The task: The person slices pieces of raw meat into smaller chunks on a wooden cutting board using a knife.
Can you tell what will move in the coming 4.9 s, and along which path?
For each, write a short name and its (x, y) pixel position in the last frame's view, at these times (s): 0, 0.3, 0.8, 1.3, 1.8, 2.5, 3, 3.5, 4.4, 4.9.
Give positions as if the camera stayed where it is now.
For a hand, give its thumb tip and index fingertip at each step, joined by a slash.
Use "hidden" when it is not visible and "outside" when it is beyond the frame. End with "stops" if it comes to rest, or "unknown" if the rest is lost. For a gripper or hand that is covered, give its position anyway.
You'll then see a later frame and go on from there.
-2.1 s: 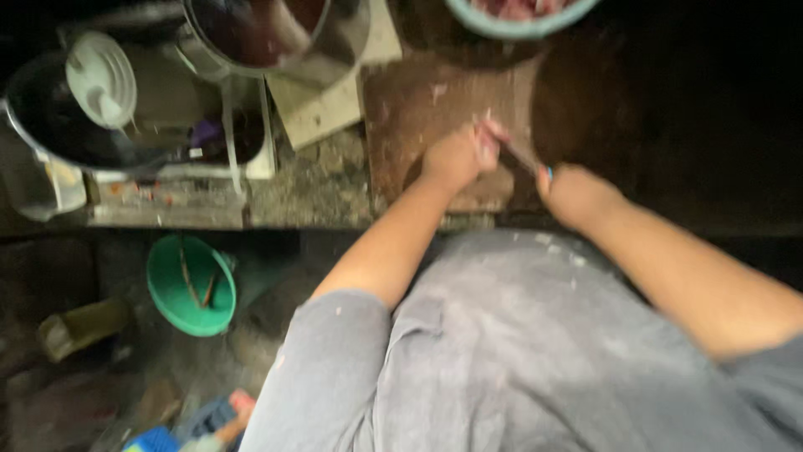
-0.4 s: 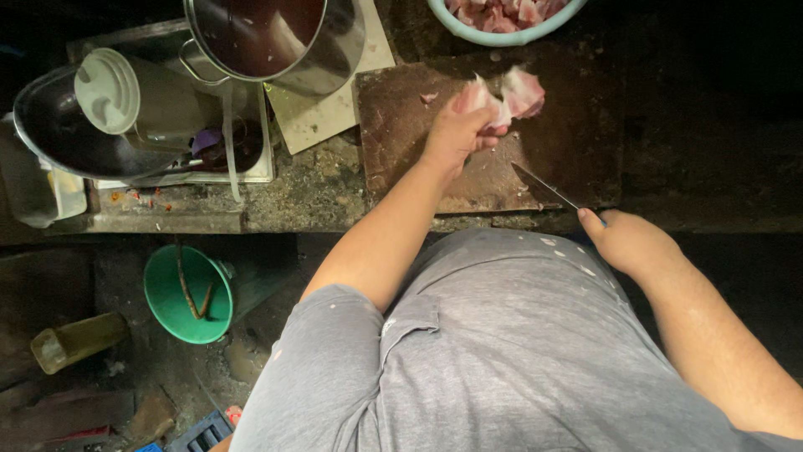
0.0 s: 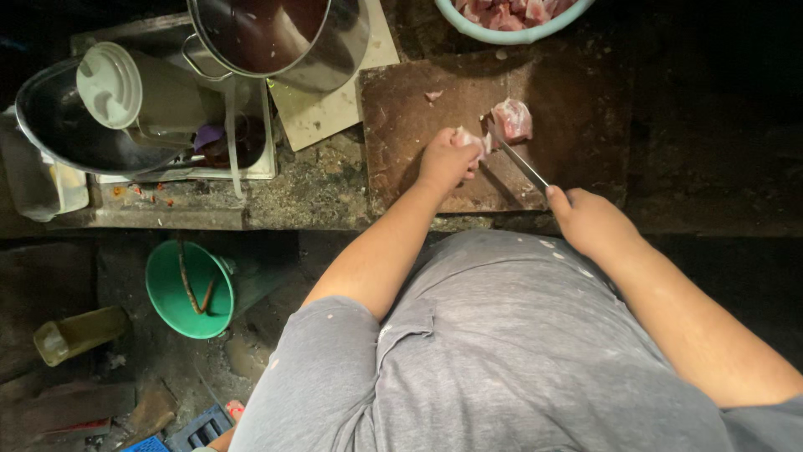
knife with blue handle: (527, 169) (517, 166) (519, 175) (524, 168) (523, 173) (479, 152) (521, 175) (497, 176) (524, 173) (518, 184)
pink raw meat piece: (470, 142) (476, 150) (473, 153) (471, 152) (482, 159) (475, 169) (469, 160) (471, 165) (463, 160) (470, 160)
left hand: (478, 148)/(471, 143) (484, 155)/(479, 151) (472, 150)/(466, 151) (477, 151)/(472, 147) (483, 162)/(475, 148) (478, 162)/(469, 155) (464, 159)/(462, 138) (467, 164)/(455, 159) (461, 162)/(462, 148) (463, 167)/(457, 161)
right hand: (552, 190)/(568, 215) (539, 179)/(557, 199) (533, 179)/(555, 195) (550, 188)/(566, 210) (545, 190)/(560, 210) (502, 167)/(522, 180) (544, 193)/(561, 213) (517, 187)/(536, 200) (542, 195)/(556, 197) (533, 206)/(544, 204)

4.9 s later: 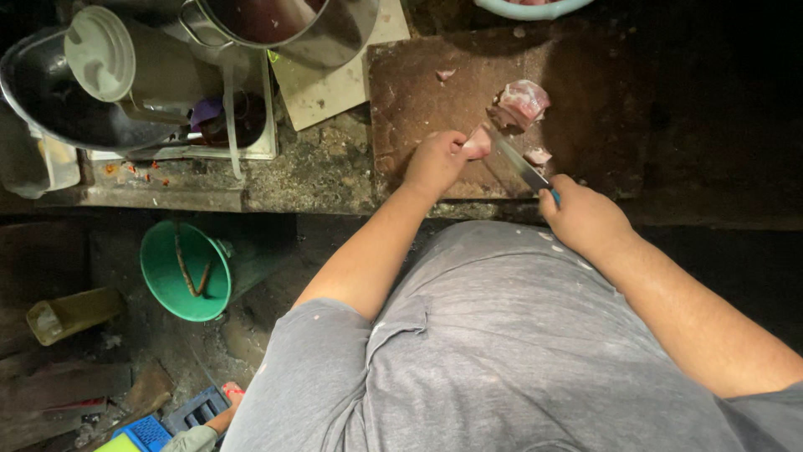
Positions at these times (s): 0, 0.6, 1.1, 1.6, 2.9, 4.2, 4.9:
knife with blue handle: (527, 171) (522, 170) (524, 164) (535, 150) (481, 134) (514, 163) (511, 164)
left hand: (469, 151)/(464, 144) (467, 150)/(469, 142) (452, 149)/(472, 126) (473, 138)/(478, 131) (472, 139)/(465, 134) (487, 148)/(473, 141) (485, 145)/(475, 127)
right hand: (542, 194)/(554, 192) (539, 193)/(552, 191) (538, 193)/(548, 188) (550, 191)/(548, 147) (513, 170)/(488, 121) (539, 199)/(524, 158) (540, 202)/(520, 154)

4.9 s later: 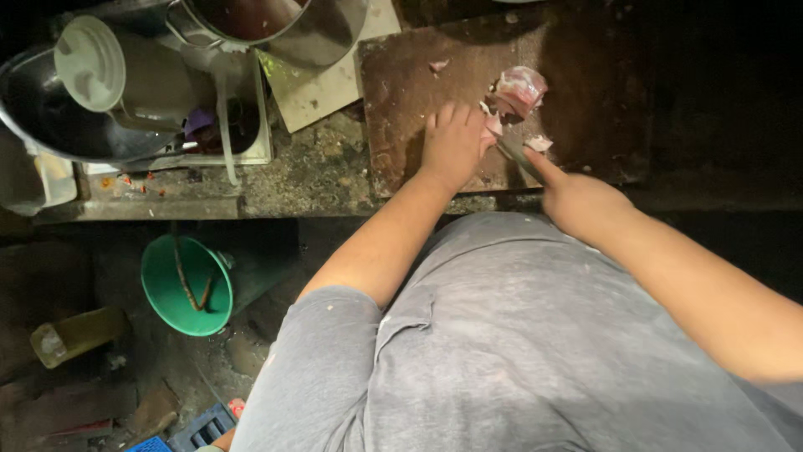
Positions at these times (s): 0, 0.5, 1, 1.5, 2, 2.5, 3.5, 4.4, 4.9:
knife with blue handle: (518, 156) (550, 173) (583, 161) (585, 159) (586, 168) (592, 174) (572, 158) (493, 136) (500, 133)
pink raw meat piece: (489, 129) (491, 127) (496, 139) (478, 132) (460, 124) hidden hidden hidden hidden
fatty raw meat chunk: (521, 89) (521, 89) (521, 89) (521, 89) (521, 89) (521, 89) (480, 122) (476, 110) (480, 107)
left hand: (490, 139)/(479, 122) (478, 132)/(482, 110) (495, 138)/(502, 123) (521, 164)/(540, 152) (465, 121)/(469, 113) unknown
right hand: (550, 192)/(526, 145) (577, 205)/(559, 160) (602, 198)/(596, 150) (599, 199)/(602, 147) (597, 203)/(608, 152) (603, 208)/(616, 160) (583, 196)/(590, 171) (517, 152)/(529, 146) (526, 154)/(530, 150)

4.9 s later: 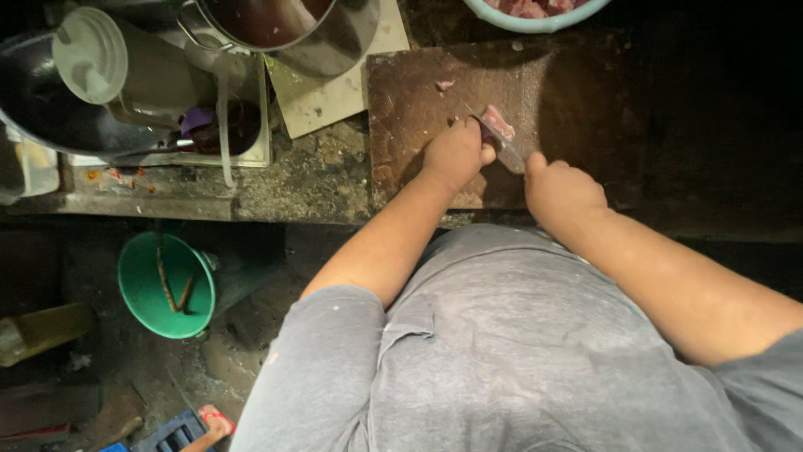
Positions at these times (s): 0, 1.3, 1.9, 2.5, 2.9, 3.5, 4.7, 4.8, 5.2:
knife with blue handle: (508, 153) (560, 194) (581, 183) (507, 158) (522, 128) (478, 134) (491, 156) (502, 165) (524, 188)
fatty raw meat chunk: (493, 127) (486, 121) (499, 129) (483, 137) (489, 130) (483, 134) (479, 138) (479, 144) (479, 144)
left hand: (487, 150)/(472, 136) (467, 127)/(454, 112) (487, 141)/(491, 132) (483, 155)/(471, 143) (480, 153)/(471, 141) (473, 145)/(467, 137) (447, 161)/(439, 154) (433, 159)/(424, 152) (450, 147)/(449, 122)
right hand: (533, 176)/(537, 171) (573, 226)/(586, 218) (589, 216)/(604, 203) (530, 187)/(541, 184) (537, 166)/(551, 165) (509, 157)/(512, 157) (522, 181)/(519, 174) (531, 188)/(533, 189) (547, 211)/(555, 203)

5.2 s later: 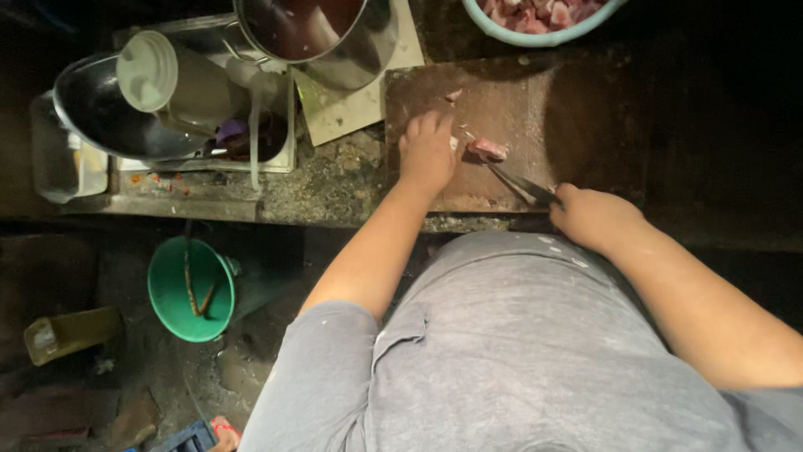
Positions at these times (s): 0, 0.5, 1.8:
knife with blue handle: (533, 188) (589, 173) (535, 169)
fatty raw meat chunk: (488, 149) (507, 139) (508, 139)
left hand: (458, 149)/(457, 124) (507, 146)/(504, 128) (497, 153)/(492, 149)
right hand: (556, 211)/(565, 203) (595, 205)/(609, 191) (553, 191)/(568, 197)

